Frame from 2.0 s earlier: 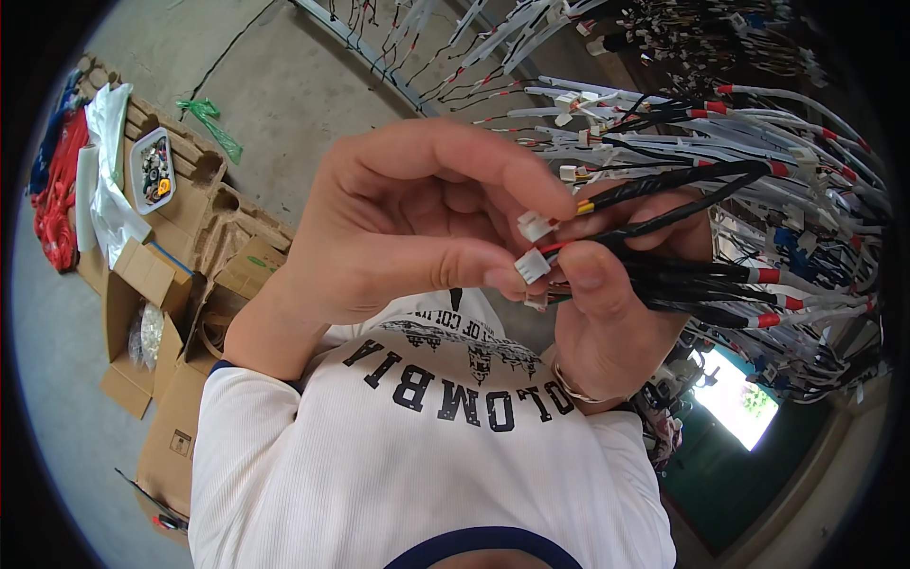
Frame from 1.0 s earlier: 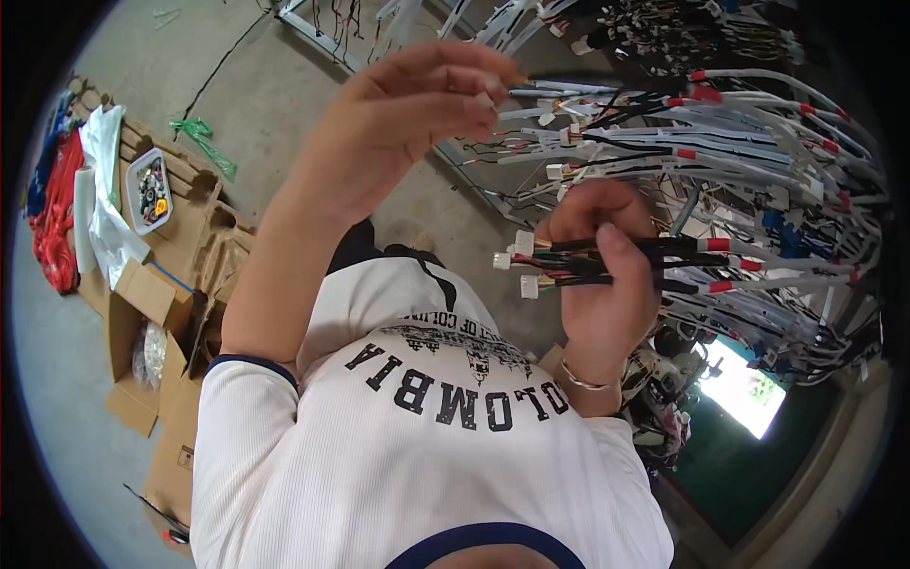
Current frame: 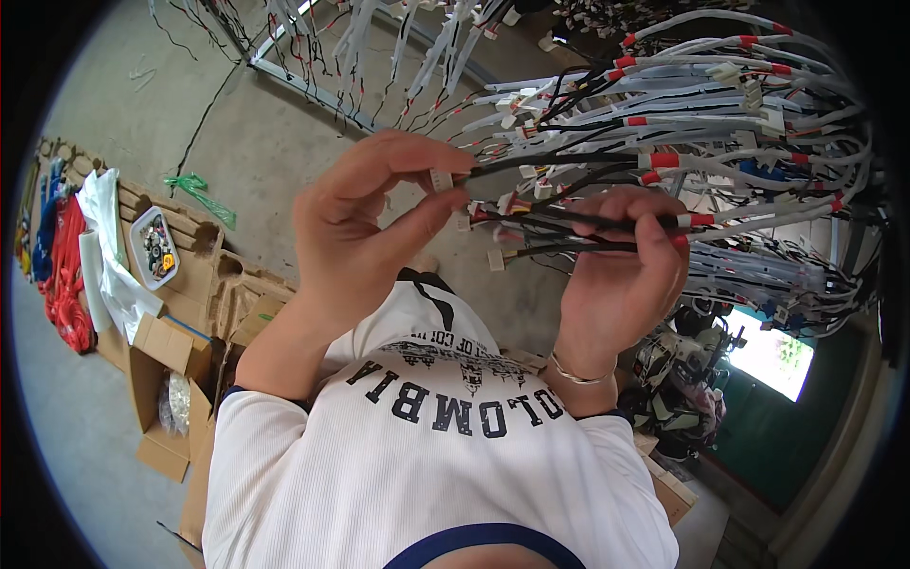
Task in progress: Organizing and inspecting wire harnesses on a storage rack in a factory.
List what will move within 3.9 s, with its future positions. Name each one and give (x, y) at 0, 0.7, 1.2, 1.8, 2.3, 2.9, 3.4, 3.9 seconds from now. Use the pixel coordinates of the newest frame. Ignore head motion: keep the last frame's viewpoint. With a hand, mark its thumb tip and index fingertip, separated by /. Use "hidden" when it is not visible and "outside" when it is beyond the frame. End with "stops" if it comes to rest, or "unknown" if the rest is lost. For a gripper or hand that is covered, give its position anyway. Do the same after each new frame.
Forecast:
bunch of white wire harnesses with black ends and red tape: (661, 216) (650, 248) (655, 255) (651, 248) (649, 252) (639, 241) (634, 242) (631, 245)
left hand: (448, 207)/(456, 164) (505, 276)/(492, 205) (507, 277)/(499, 204) (505, 257)/(504, 189) (504, 260)/(502, 199) (481, 241)/(478, 129) (453, 260)/(450, 209) (452, 230)/(444, 182)
right hand: (650, 213)/(638, 207) (570, 262)/(572, 212) (553, 253)/(569, 217) (547, 229)/(570, 218) (537, 234)/(560, 219) (519, 231)/(534, 208) (525, 248)/(539, 219) (583, 237)/(555, 180)

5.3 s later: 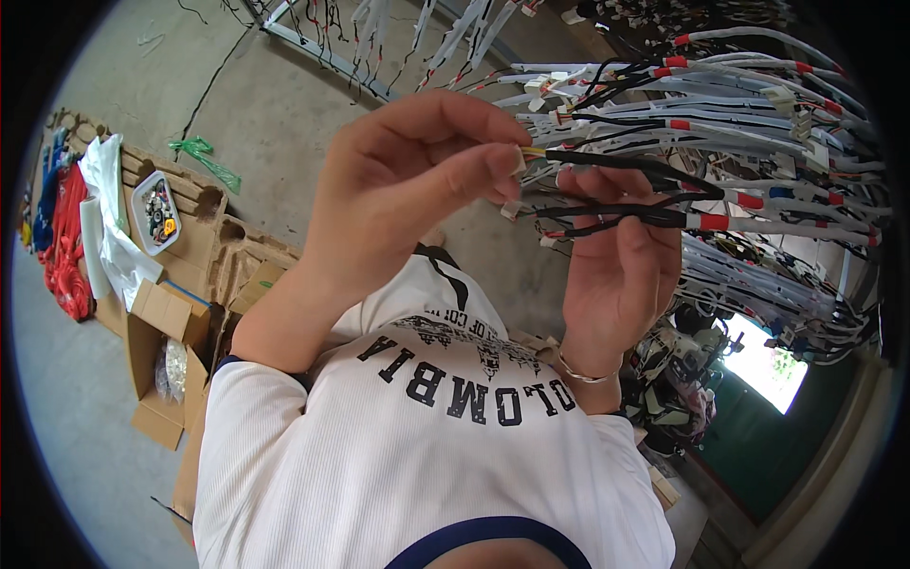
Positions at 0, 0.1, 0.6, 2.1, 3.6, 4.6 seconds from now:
bunch of white wire harnesses with black ends and red tape: (682, 213) (685, 228) (700, 259) (699, 231) (679, 269) (679, 272)
left hand: (494, 159)/(514, 136) (494, 152)/(519, 134) (527, 269)/(545, 193) (499, 141)/(517, 87) (516, 299)/(519, 247) (474, 226)/(495, 162)
right hand: (625, 212)/(639, 169) (638, 237)/(650, 168) (614, 234)/(619, 199) (629, 235)/(614, 163) (566, 257)/(552, 218) (637, 224)/(569, 236)

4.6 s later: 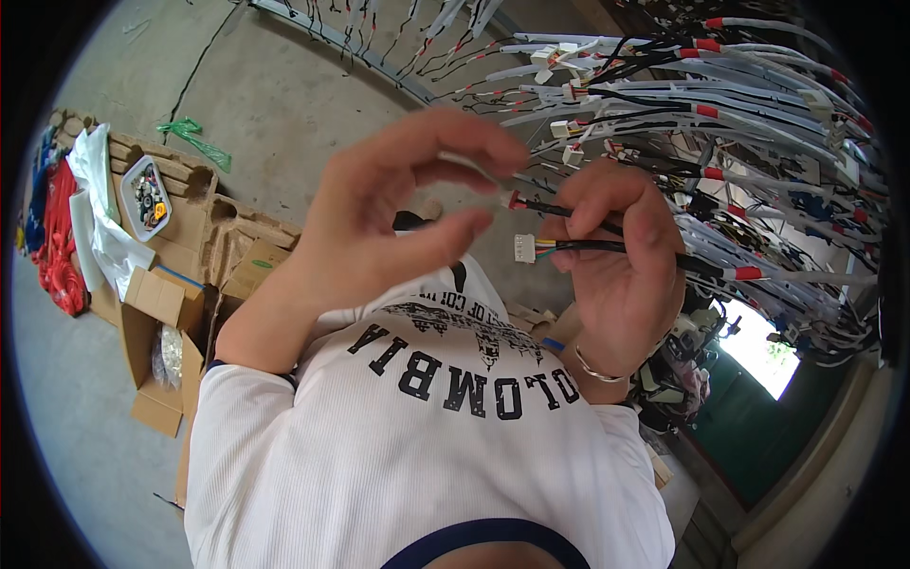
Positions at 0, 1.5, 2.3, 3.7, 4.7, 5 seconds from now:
bunch of white wire harnesses with black ends and red tape: (697, 266) (702, 289) (645, 264) hidden hidden hidden
bundle of white sleeved wire harnesses with red tape: hidden hidden hidden (799, 83) (790, 306) (789, 216)
left hand: (475, 203)/(499, 134) (491, 244)/(516, 189) (494, 279)/(503, 231) (745, 106)/(747, 74) (787, 338)/(778, 262) (755, 345)/(761, 309)
right hand: (656, 211)/(579, 218) (553, 231)/(561, 218) (518, 205)/(529, 188) (722, 196)/(735, 166) (704, 135)/(694, 110) (702, 97)/(667, 58)

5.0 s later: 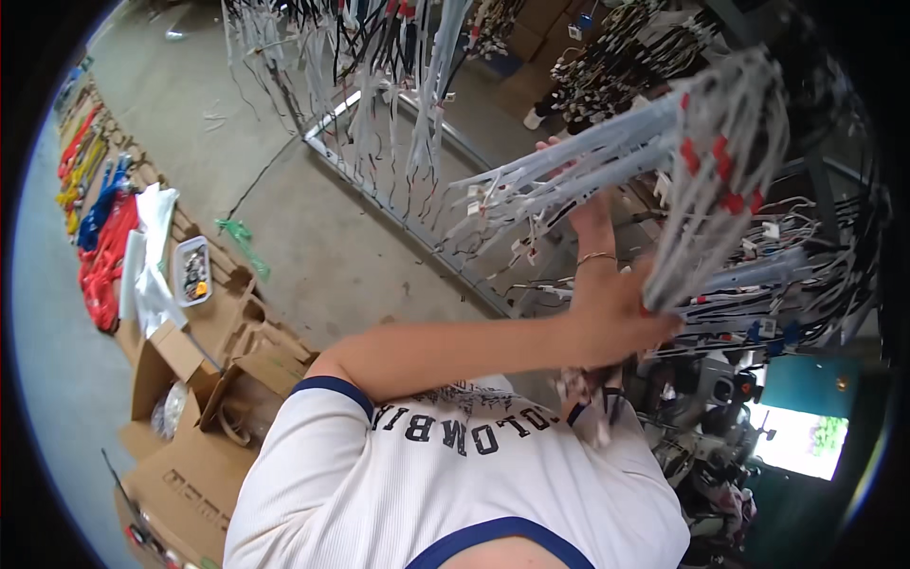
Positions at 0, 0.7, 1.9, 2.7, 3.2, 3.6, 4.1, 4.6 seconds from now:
bundle of white sleeved wire harnesses with red tape: (690, 199) (641, 197) (531, 207) (522, 211) (540, 206) (502, 197) (526, 187) (508, 198)
left hand: (686, 324)/(683, 289) (560, 343)/(560, 285) (348, 240)/(382, 230) (335, 219)/(341, 202) (344, 244)/(362, 259) (343, 252)/(366, 250) (357, 253)/(376, 238) (350, 203)/(375, 191)
right hand: (593, 156)/(563, 141) (501, 174)/(465, 179) (525, 161)/(487, 177) (532, 173)/(485, 141) (503, 185)/(474, 182) (515, 180)/(472, 167) (485, 174)/(463, 166) (490, 192)/(481, 186)

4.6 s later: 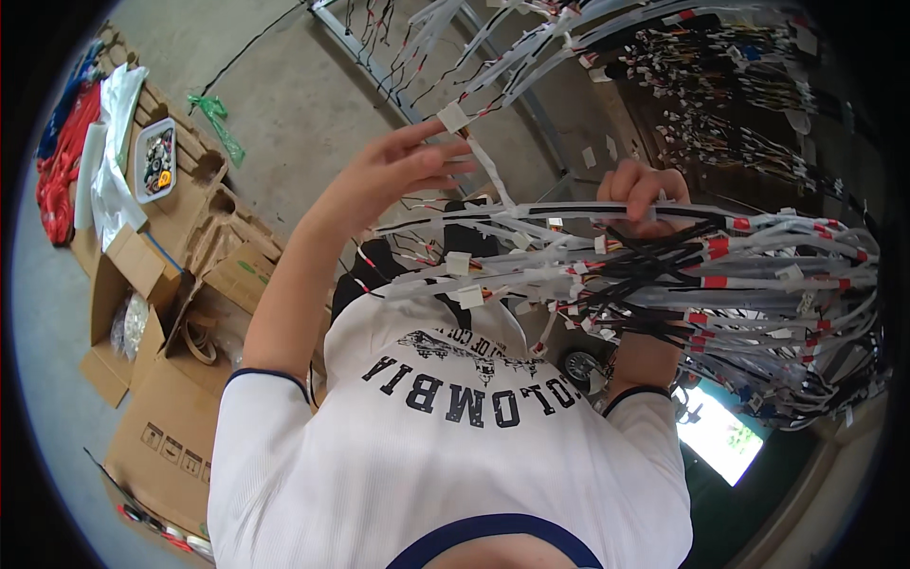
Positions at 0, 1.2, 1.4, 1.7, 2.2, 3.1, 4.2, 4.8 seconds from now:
bundle of white sleeved wire harnesses with red tape: (661, 256) (741, 261) (717, 251) (720, 224) (771, 229) (749, 235) (734, 241) (726, 227)
left hand: (433, 148)/(453, 126) (553, 268)/(568, 206) (552, 257)/(569, 222) (577, 249)/(589, 184) (680, 246)/(731, 131) (692, 92)/(740, 69) (707, 132)/(710, 123) (586, 254)/(621, 245)
right hand: (643, 234)/(633, 217) (667, 225)/(630, 164) (630, 161)/(593, 122) (622, 125)/(596, 87) (651, 151)/(630, 129) (623, 178)/(606, 161) (616, 196)/(581, 157) (626, 158)/(597, 103)

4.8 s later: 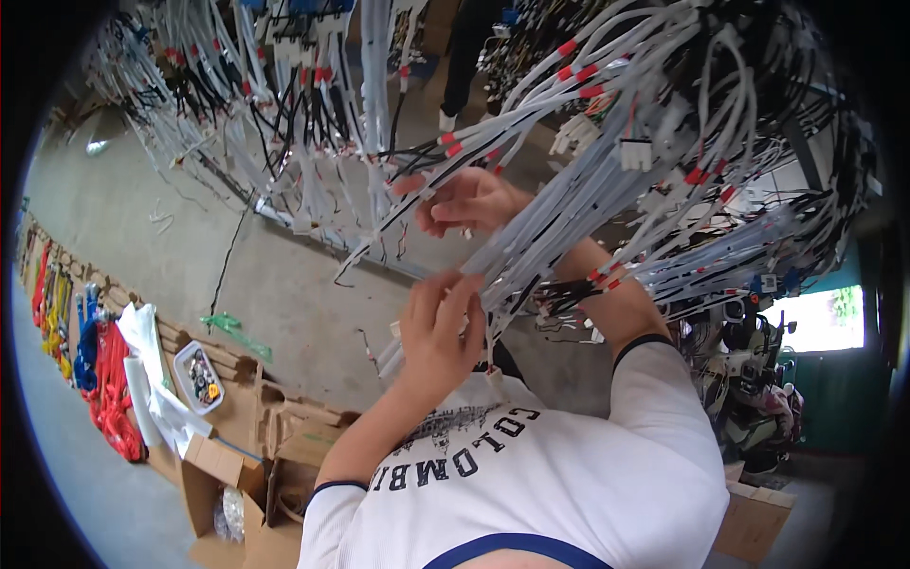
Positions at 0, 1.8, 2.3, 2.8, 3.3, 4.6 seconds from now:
bundle of white sleeved wire harnesses with red tape: (569, 178) (494, 223) (478, 246) (468, 246) (466, 251) (475, 247)
left hand: (467, 299)/(476, 276) (321, 313)/(313, 296) (343, 339)/(345, 323) (355, 335)/(356, 316) (359, 315)/(369, 312) (369, 317)/(364, 310)
right hand: (436, 214)/(402, 192) (446, 218)/(404, 219) (453, 247)/(403, 225) (438, 236)/(411, 228) (448, 246)/(415, 238) (441, 259)/(406, 248)

